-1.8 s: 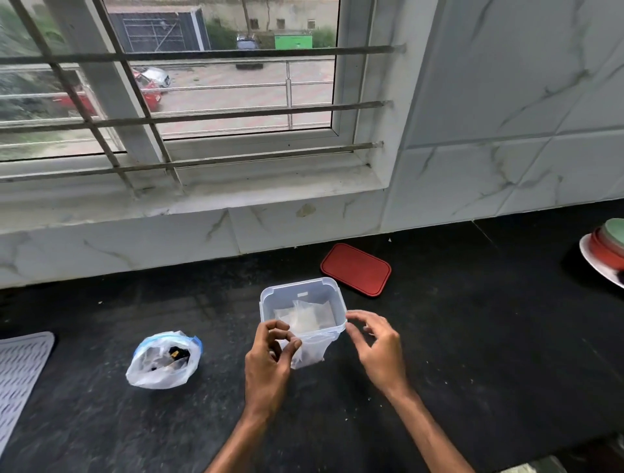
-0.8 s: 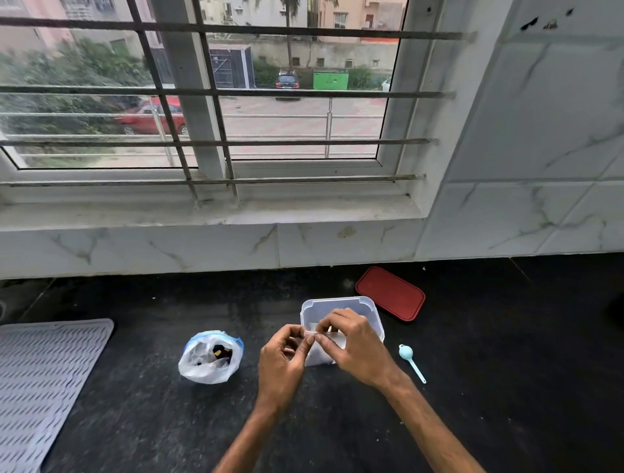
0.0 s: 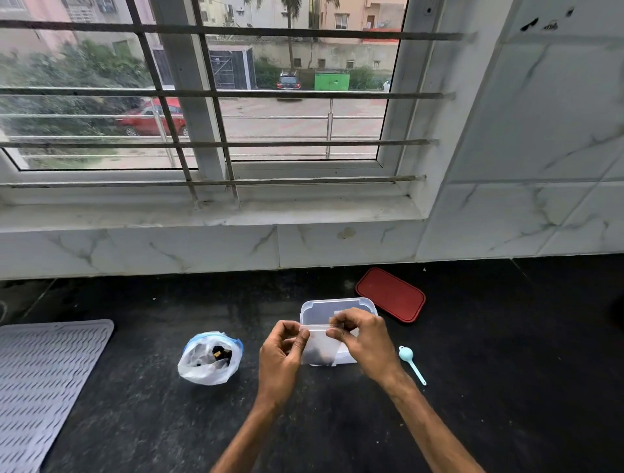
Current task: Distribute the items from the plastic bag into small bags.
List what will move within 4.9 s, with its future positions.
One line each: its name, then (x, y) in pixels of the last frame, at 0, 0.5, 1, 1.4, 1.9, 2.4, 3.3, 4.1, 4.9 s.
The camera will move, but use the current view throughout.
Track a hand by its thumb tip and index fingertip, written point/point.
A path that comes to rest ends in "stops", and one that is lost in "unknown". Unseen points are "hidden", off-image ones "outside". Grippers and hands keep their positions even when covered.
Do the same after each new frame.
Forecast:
small clear zip bag: (320, 345) (324, 343) (324, 339) (320, 338) (321, 332) (326, 355) (329, 361) (329, 361) hidden
small clear zip bag: hidden hidden hidden hidden hidden hidden (343, 317) (338, 324) (324, 345)
left hand: (309, 332)/(306, 336) (316, 330)/(316, 330) (321, 328)/(318, 327) (312, 325)/(310, 322) (314, 323)/(312, 316) (317, 361)/(316, 363) (313, 354)/(310, 345) (370, 338)/(343, 295) (345, 350)/(332, 332)
right hand: (325, 332)/(330, 327) (331, 330)/(331, 327) (327, 324)/(326, 323) (326, 322)/(328, 323) (335, 316)/(342, 317) (341, 338)/(342, 337) (344, 311)/(339, 307) (354, 321)/(332, 326) (335, 365)/(329, 355)

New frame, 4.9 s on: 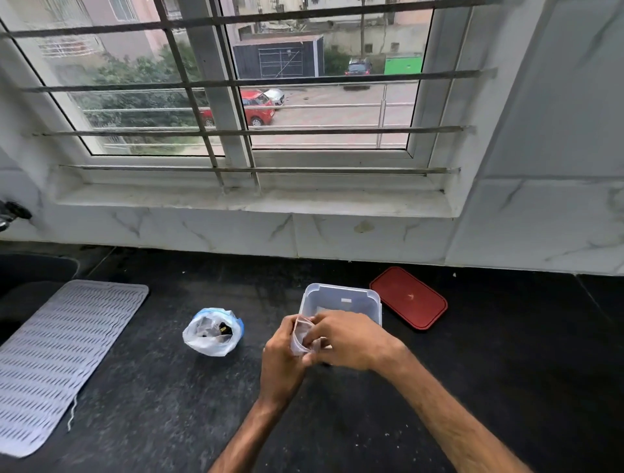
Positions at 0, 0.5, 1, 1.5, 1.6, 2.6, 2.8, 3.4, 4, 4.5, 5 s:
light blue measuring scoop: (413, 373) (413, 373) (413, 373) (413, 373) (413, 373) (409, 362) (411, 360) (302, 308) (219, 335) (231, 341) (233, 348)
small clear zip bag: (303, 336) (298, 340) (312, 364) (314, 360) (314, 360) (326, 359) stops
blue-rimmed plastic bag of items: (213, 332) (213, 332) (213, 332) (213, 332) (213, 332) (213, 332) (213, 332) (213, 332) (211, 343) (210, 345) (218, 350)
left hand: (323, 345)/(310, 325) (312, 348)/(299, 324) (307, 380)/(301, 343) (308, 378)/(306, 336) (308, 377)/(307, 336) (334, 361)/(336, 326) (333, 359)/(333, 326) (209, 339)/(186, 359) (203, 353)/(206, 349) (202, 344)/(212, 349) (210, 342)/(218, 345)
right hand: (302, 357)/(303, 347) (300, 341)/(298, 340) (317, 366)/(307, 357) (312, 355)/(307, 353) (313, 356)/(307, 354) (406, 356)/(412, 357) (404, 362)/(417, 357) (300, 317)/(296, 302) (221, 336)/(227, 337) (236, 343)/(238, 344) (233, 354)/(228, 364)

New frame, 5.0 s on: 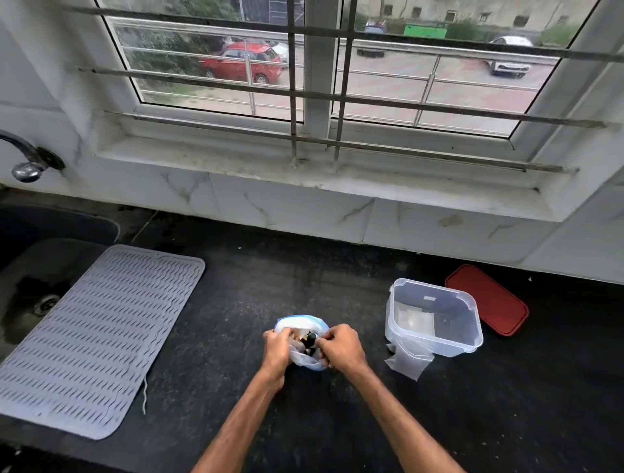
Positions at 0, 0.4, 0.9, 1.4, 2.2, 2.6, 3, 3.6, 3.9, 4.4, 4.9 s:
light blue measuring scoop: (316, 340) (309, 348) (307, 347) (307, 349) (323, 346) (429, 343) (443, 347) (435, 350) (437, 350) (439, 347) (376, 336)
small clear zip bag: (410, 359) (410, 359) (410, 359) (410, 359) (410, 359) (410, 359) (403, 352) (401, 357) (399, 357) (404, 356) (375, 366)
left hand: (293, 332)/(296, 335) (308, 348)/(298, 343) (299, 343)/(288, 336) (292, 341)/(295, 338) (277, 327)/(256, 306) (421, 380)/(382, 335) (434, 361)/(399, 337) (428, 366)/(400, 336) (429, 364)/(392, 335) (427, 368)/(394, 333) (388, 379)/(351, 333)
right hand: (323, 348)/(319, 359) (315, 354)/(311, 364) (312, 352)/(312, 363) (314, 355)/(310, 362) (328, 351)/(325, 357) (427, 346)/(424, 352) (440, 348)/(440, 357) (430, 352)/(434, 351) (428, 355)/(430, 352) (431, 353)/(435, 349) (374, 339)/(376, 338)

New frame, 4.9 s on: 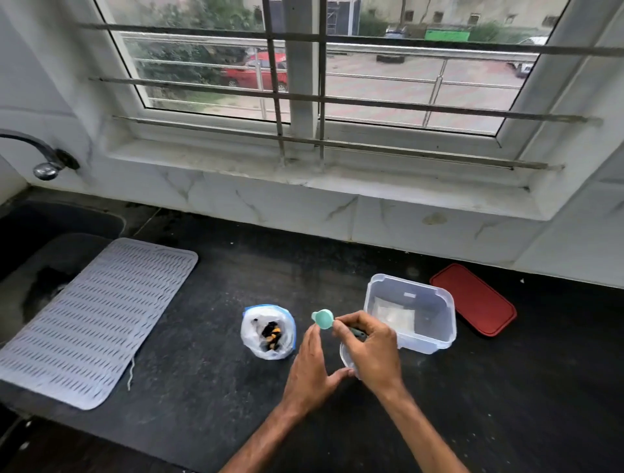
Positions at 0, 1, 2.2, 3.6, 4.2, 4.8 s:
light blue measuring scoop: (331, 321) (280, 333) (278, 333) (371, 344) (379, 346) (409, 338)
small clear zip bag: (348, 358) (347, 362) (347, 362) (364, 361) (371, 357) (385, 353)
left hand: (353, 368)/(323, 324) (267, 341)/(264, 351) (255, 350)/(267, 345) (360, 357)/(358, 354) (368, 349)/(371, 367) (385, 349)/(391, 365)
right hand: (335, 326)/(336, 325) (285, 331)/(290, 332) (283, 333)/(278, 339) (376, 347)/(372, 351) (381, 359)/(385, 358) (407, 341)/(409, 340)

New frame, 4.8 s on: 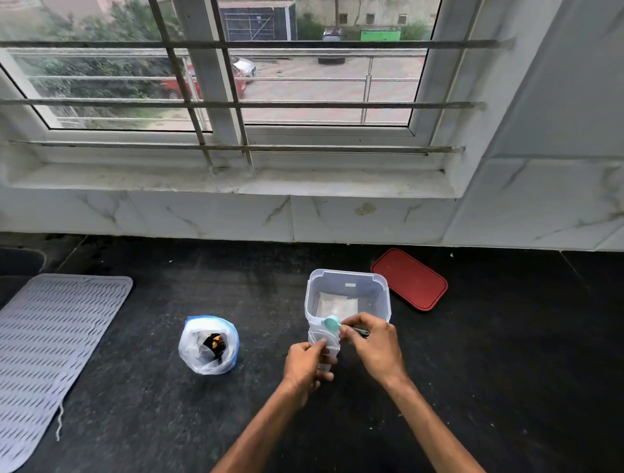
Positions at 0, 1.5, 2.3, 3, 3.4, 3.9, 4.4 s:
light blue measuring scoop: (342, 327) (227, 334) (288, 335) (340, 340) (339, 336) (429, 338) (436, 348)
left hand: (325, 341)/(331, 355) (204, 335)/(203, 337) (238, 312)/(228, 296) (326, 355)/(329, 346) (324, 356)/(327, 345) (308, 345)/(302, 329) (318, 344)/(316, 344)
right hand: (341, 329)/(343, 328) (222, 336)/(221, 334) (283, 340)/(282, 341) (339, 342)/(339, 342) (340, 342)/(340, 336) (430, 347)/(433, 339) (407, 341)/(413, 324)

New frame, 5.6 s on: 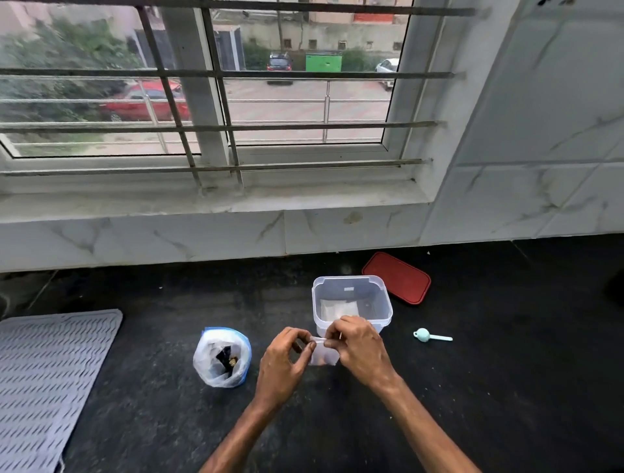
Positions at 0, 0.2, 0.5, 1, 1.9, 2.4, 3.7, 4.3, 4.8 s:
small clear zip bag: (324, 352) (331, 359) (338, 364) (339, 344) (346, 380) (343, 342) (334, 347) stops
small clear zip bag: hidden hidden hidden hidden hidden (351, 312) (337, 304) (306, 319) (313, 327)
left hand: (314, 345)/(311, 345) (320, 354)/(317, 354) (326, 357)/(324, 357) (328, 338)/(324, 332) (335, 360)/(314, 375) (323, 318)/(340, 334) (333, 292)/(331, 292) (299, 303)/(303, 313) (298, 309)/(299, 319)
right hand: (329, 347)/(330, 342) (336, 354)/(344, 353) (346, 357)/(349, 354) (350, 335)/(350, 331) (362, 307)/(360, 301) (356, 300)/(353, 292) (343, 289)/(344, 289) (297, 317)/(305, 320) (300, 318)/(306, 324)

